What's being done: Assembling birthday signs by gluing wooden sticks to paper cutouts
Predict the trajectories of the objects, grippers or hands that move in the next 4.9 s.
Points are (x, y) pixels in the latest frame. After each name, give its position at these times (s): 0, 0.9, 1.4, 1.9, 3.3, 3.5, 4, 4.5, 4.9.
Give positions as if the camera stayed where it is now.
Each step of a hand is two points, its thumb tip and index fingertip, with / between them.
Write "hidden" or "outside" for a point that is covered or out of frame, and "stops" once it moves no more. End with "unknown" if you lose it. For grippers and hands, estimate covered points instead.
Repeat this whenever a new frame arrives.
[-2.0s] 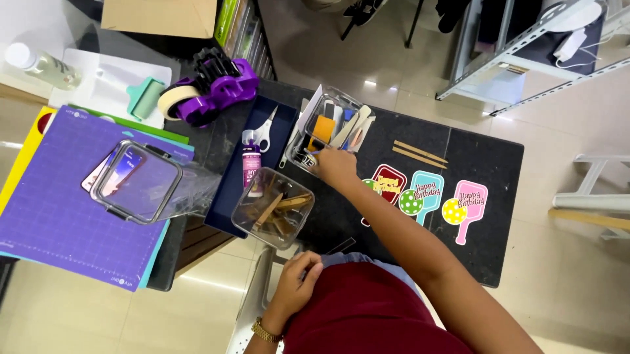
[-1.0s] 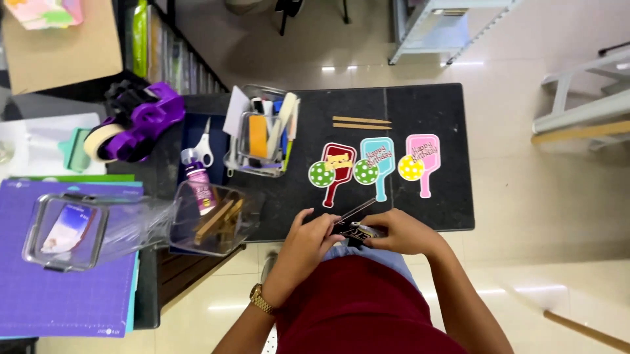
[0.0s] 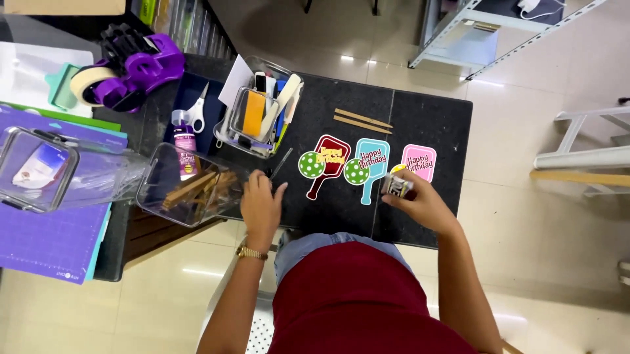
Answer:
silver E7000 glue tube: (398, 185) (530, 239) (421, 222) (399, 240) (254, 254) (199, 264) (195, 257) (203, 241) (207, 241)
black binder clip: hidden (264, 179) (264, 179) (264, 179) (264, 179) (264, 179) (291, 201) (317, 223) (326, 222)
small white glue cap: hidden (437, 220) (378, 226) hidden (219, 217) (158, 234) (160, 185) (167, 169) (185, 159)
clear acrylic stick: (280, 165) (395, 176) hidden hidden (148, 260) (70, 277) (75, 190) (82, 174) (87, 152)
left hand: (283, 185)/(272, 188) (368, 220)/(368, 236) (378, 237)/(361, 240) (352, 269)/(334, 248) (209, 225)/(214, 237) (147, 241)/(151, 256) (134, 193)/(135, 206) (144, 177)/(144, 192) (163, 171)/(160, 184)
right hand: (385, 198)/(388, 187) (498, 246)/(508, 212) (406, 221)/(413, 216) (379, 244)/(389, 226) (248, 260)/(252, 241) (267, 228)/(264, 211) (280, 177)/(277, 176) (319, 210)/(312, 218) (315, 231)/(319, 217)

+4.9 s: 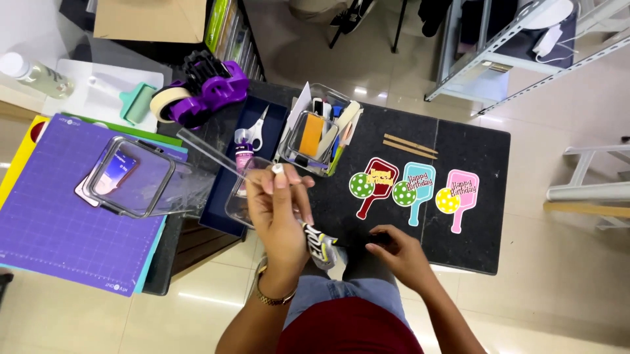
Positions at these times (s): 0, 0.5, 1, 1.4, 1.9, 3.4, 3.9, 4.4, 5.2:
silver E7000 glue tube: (317, 245) (352, 248) (386, 233) (412, 237) (411, 239) (514, 192) (537, 238) (523, 235) (567, 234)
black binder clip: (380, 239) (410, 244) (418, 253) (428, 246) (419, 240) (549, 188) (604, 266) (585, 269) (605, 240)
small white glue cap: (278, 169) (329, 186) (371, 182) (404, 199) (412, 191) (323, 191) stops
clear acrylic stick: (217, 156) (278, 171) (335, 189) (396, 252) (397, 235) (356, 177) (445, 207) (445, 206) (381, 174)
left hand: (277, 177)/(273, 189) (329, 191)/(325, 214) (370, 189)/(364, 212) (399, 205)/(397, 216) (404, 198)/(403, 217) (353, 198)/(359, 204) (430, 227)/(435, 235) (423, 226)/(430, 234) (377, 207)/(359, 181)
right hand: (369, 247)/(371, 233) (396, 254)/(407, 236) (402, 281)/(430, 243) (423, 262)/(435, 232) (396, 264)/(417, 223) (527, 194)/(503, 188) (516, 235)/(520, 213) (495, 230)/(501, 220) (588, 241)/(551, 224)

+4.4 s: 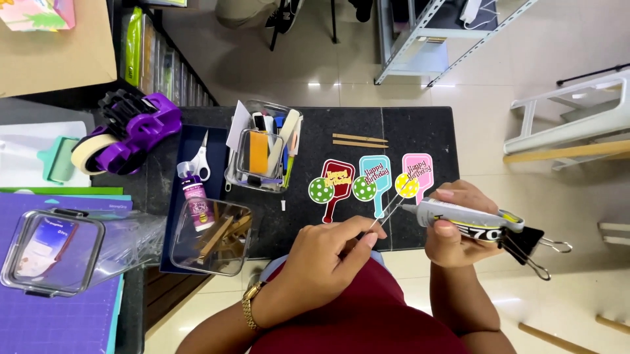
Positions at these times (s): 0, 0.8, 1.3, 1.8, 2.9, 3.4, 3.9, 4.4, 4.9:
silver E7000 glue tube: (467, 220) (512, 203) (515, 193) (367, 161) (342, 169) (374, 162) (414, 193) (349, 238) (355, 214)
black binder clip: (525, 244) (543, 202) (547, 190) (375, 149) (340, 155) (383, 144) (426, 180) (353, 223) (362, 200)
clear acrylic stick: (388, 209) (336, 177) (322, 168) (315, 178) hidden (337, 255) (294, 230) (320, 251) (318, 230)
red paddle birthday cutout with white back: (334, 183) (334, 183) (344, 185) (340, 192) (337, 200) (333, 235) (329, 215) (323, 204) (323, 204)
left hand: (370, 236)/(381, 239) (344, 207)/(321, 186) (339, 208)/(318, 188) (334, 214)/(317, 205) (335, 219)/(318, 220) (322, 260)/(319, 263) (320, 238)/(312, 251) (310, 262)/(317, 261) (317, 246)/(323, 250)
right hand: (441, 221)/(446, 208) (531, 205)/(497, 195) (532, 191)/(499, 182) (362, 164)/(360, 163) (333, 175)/(339, 173) (376, 156)/(366, 168) (420, 186)/(405, 198) (343, 246)/(338, 239) (347, 218)/(340, 211)

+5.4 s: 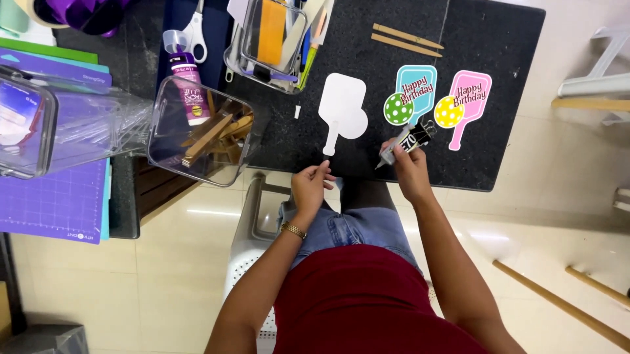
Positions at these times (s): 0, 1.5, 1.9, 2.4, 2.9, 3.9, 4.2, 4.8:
silver E7000 glue tube: (400, 147) (558, 332) (560, 333) (584, 330) (593, 328) (624, 302) outside outside
black binder clip: (422, 132) outside outside outside outside outside outside outside
clear acrylic stick: (331, 143) (470, 226) (475, 228) (477, 232) (477, 233) (478, 239) (478, 240) (460, 228)
left hand: (328, 163)/(331, 171) (423, 268)/(423, 266) (425, 270)/(426, 267) (425, 271)/(426, 270) (426, 274)/(426, 272) (426, 279)/(428, 276) (427, 280)/(428, 277) (413, 268)/(414, 268)
right hand: (396, 142)/(384, 146) (508, 282)/(517, 248) (511, 279)/(521, 248) (524, 278)/(542, 253) (537, 274)/(556, 250) (575, 259)/(594, 236) (590, 260)/(607, 243) (605, 231)/outside

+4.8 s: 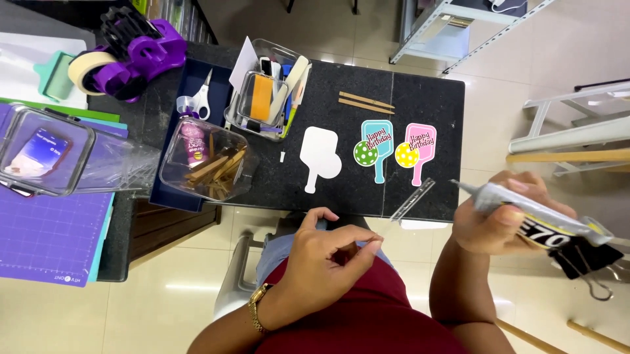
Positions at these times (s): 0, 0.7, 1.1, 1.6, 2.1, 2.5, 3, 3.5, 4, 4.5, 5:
silver E7000 glue tube: (534, 217) (333, 105) (331, 101) (334, 100) (334, 100) (334, 100) (334, 100) (334, 100) (334, 100) hidden hidden
black binder clip: (586, 259) (341, 121) (337, 118) stops
clear acrylic stick: (407, 207) (300, 176) (305, 164) (330, 191) (317, 206) (311, 210) stops
red paddle birthday cutout with white back: (319, 154) (319, 154) (319, 154) (319, 154) (318, 159) (317, 169) stops
left hand: (376, 245)/(378, 246) (292, 210)/(307, 210) (302, 194)/(315, 192) (332, 209)/(342, 206) (313, 176)/(321, 159) (309, 183)/(321, 170) (312, 185)/(321, 170) (315, 187)/(321, 171) stops
right hand: (512, 204)/(543, 204) (349, 103)/(329, 98) (351, 110)/(334, 104) (332, 225)/(327, 232) (315, 227)/(311, 225) (311, 231)/(306, 230) (309, 232)/(305, 230) (308, 230)/(305, 228) (308, 232)/(305, 230) (309, 232)/(305, 230) (312, 226)/(311, 225)

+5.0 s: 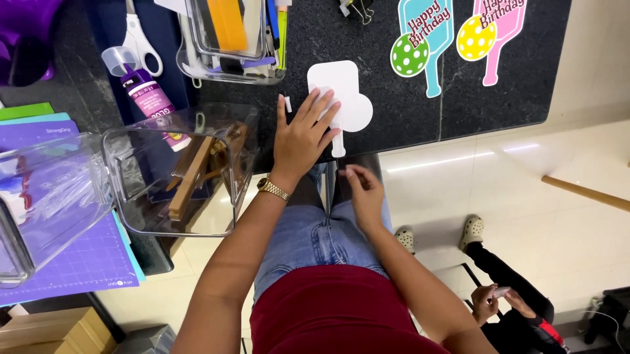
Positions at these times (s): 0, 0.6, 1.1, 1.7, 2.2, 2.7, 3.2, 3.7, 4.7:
right hand: (345, 169)/(343, 165) (336, 147)/(343, 150) (336, 149)/(344, 153) (336, 150)/(345, 154) (361, 145)/(353, 156) (337, 156)/(349, 151) (337, 155)/(349, 150) (337, 155)/(349, 151) (348, 153)/(353, 155)

